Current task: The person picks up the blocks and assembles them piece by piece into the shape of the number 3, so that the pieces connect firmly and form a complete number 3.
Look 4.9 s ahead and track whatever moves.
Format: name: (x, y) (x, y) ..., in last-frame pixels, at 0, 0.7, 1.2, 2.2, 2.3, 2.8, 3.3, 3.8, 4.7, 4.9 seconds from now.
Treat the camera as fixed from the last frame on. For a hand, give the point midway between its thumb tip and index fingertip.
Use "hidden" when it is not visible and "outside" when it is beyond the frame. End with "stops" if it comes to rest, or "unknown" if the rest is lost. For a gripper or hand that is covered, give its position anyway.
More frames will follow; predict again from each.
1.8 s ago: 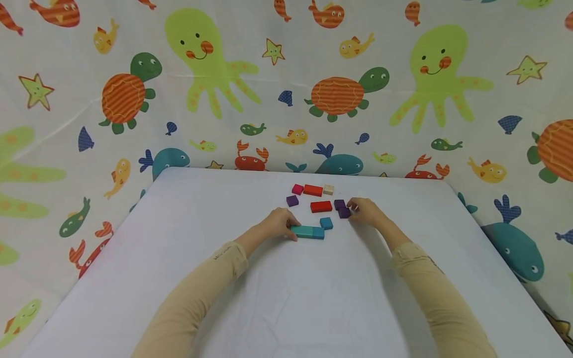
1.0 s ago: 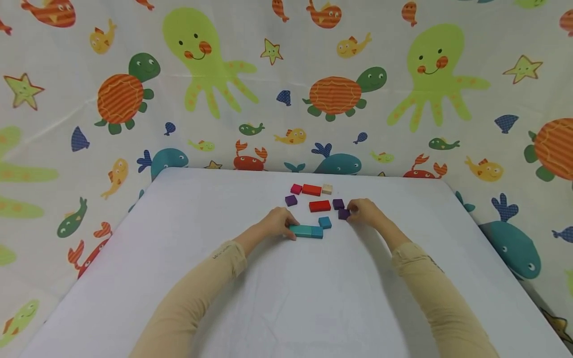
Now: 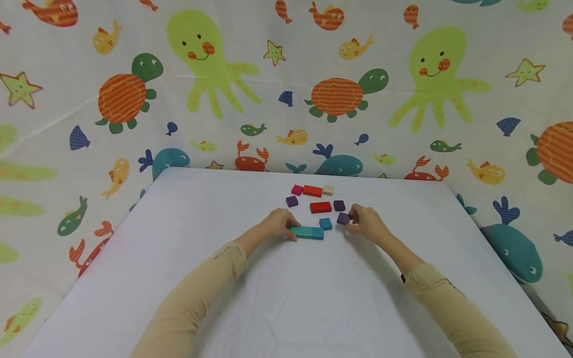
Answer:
purple square block: (344, 219) (344, 227) (338, 236) (328, 245) stops
right hand: (344, 222) (338, 231) (333, 240) (325, 250) (324, 250) (324, 250) (324, 250) (324, 248) (325, 226) (325, 226)

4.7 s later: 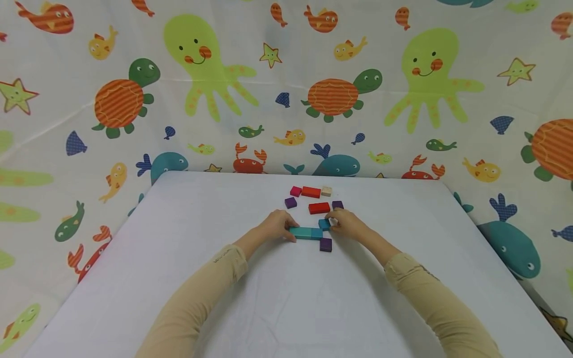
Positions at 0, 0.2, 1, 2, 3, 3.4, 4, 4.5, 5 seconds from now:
right hand: (323, 225) (323, 226) (323, 226) (324, 246) (326, 226) (324, 228) (336, 204) (336, 206) (337, 209)

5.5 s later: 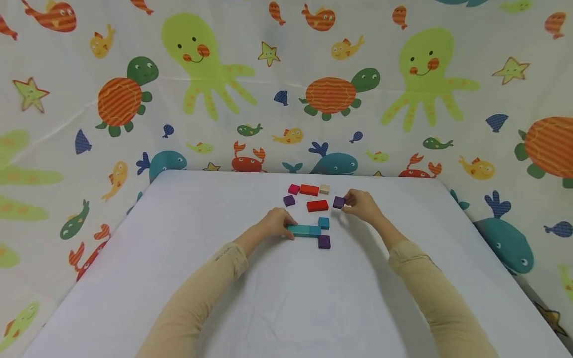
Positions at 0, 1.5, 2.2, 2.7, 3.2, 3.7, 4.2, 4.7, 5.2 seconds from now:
purple square block: (338, 203) (333, 232) (325, 254) stops
right hand: (339, 206) (333, 236) (326, 257) stops

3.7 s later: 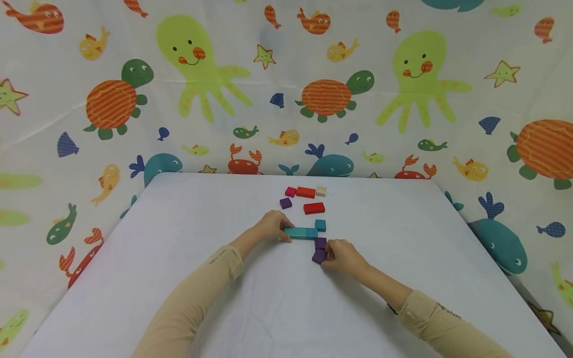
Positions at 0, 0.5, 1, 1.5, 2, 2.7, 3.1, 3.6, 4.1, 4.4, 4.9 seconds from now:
left hand: (288, 234) (289, 234) (288, 234) (289, 233) (288, 229) (276, 202) (277, 199) (280, 199) (283, 200) stops
right hand: (319, 262) (319, 262) (319, 262) (322, 259) (322, 237) (318, 212) (319, 206) (315, 204) (312, 207) stops

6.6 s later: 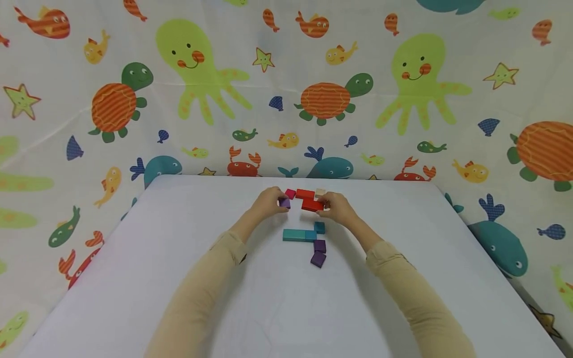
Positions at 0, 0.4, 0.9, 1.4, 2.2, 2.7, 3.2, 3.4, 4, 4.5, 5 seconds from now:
purple square block: (285, 204) (283, 213) (284, 224) (281, 235) (276, 249) (272, 253) (273, 256) (273, 257) (275, 260) (275, 261) (278, 263)
red rectangular block: (312, 206) (314, 208) (312, 215) (310, 223) (304, 241) (301, 251) (299, 258) (298, 261) (298, 263) stops
left hand: (283, 206) (282, 214) (283, 227) (281, 238) (276, 253) (272, 257) (271, 260) (271, 261) (273, 264) stops
right hand: (312, 208) (313, 211) (312, 219) (311, 228) (305, 246) (301, 254) (298, 263) (298, 265) (297, 267) stops

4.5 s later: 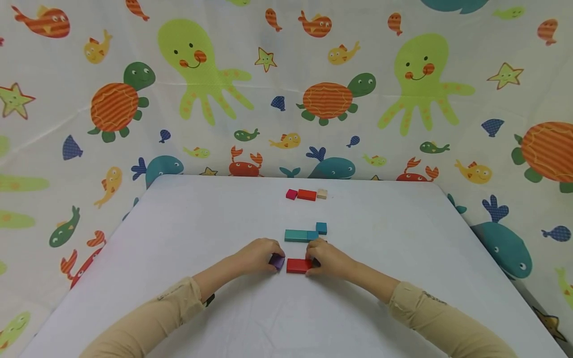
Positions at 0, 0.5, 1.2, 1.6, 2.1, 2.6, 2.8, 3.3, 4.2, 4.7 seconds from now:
left hand: (275, 266) (278, 268) (279, 266) (280, 266) (280, 267) (281, 265) (282, 266) (284, 251) (282, 235) (288, 234)
right hand: (302, 270) (302, 271) (302, 271) (302, 270) (302, 271) (300, 269) (300, 265) (301, 252) (307, 234) (311, 225)

